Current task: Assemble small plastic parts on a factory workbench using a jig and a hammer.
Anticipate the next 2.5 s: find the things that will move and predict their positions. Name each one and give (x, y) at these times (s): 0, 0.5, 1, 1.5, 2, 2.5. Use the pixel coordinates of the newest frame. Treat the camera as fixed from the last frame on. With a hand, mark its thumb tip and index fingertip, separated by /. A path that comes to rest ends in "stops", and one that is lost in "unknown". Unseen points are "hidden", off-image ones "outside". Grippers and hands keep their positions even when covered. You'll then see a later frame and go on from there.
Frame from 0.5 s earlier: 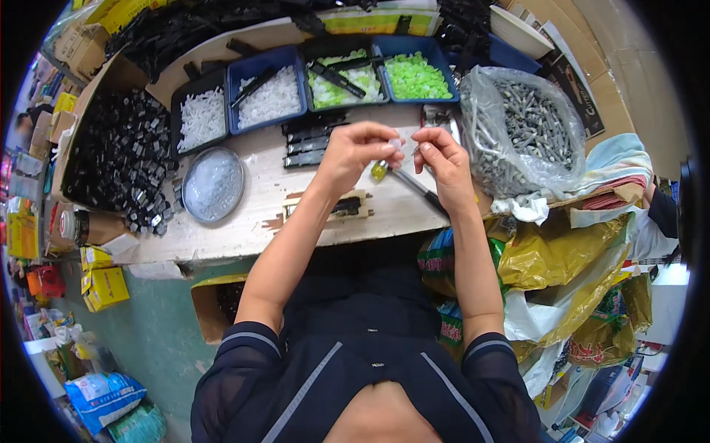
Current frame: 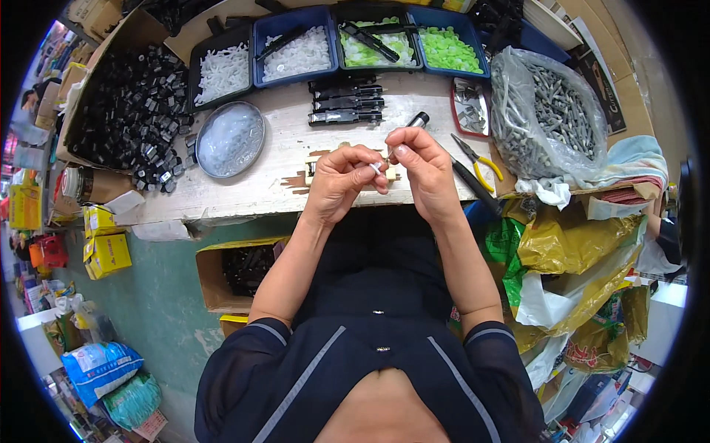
small white plastic part: (376, 168) (373, 173) (366, 174) (360, 166) (354, 164) (350, 162)
left hand: (368, 170)/(374, 158) (367, 179)/(368, 171) (358, 178)/(359, 167) (347, 171)/(346, 160) (346, 174)/(344, 169) (350, 171)/(346, 160)
right hand: (398, 149)/(391, 141) (385, 153)/(378, 148) (374, 163)/(366, 158) (369, 174)/(372, 169) (360, 168)/(359, 165) (383, 149)/(382, 142)

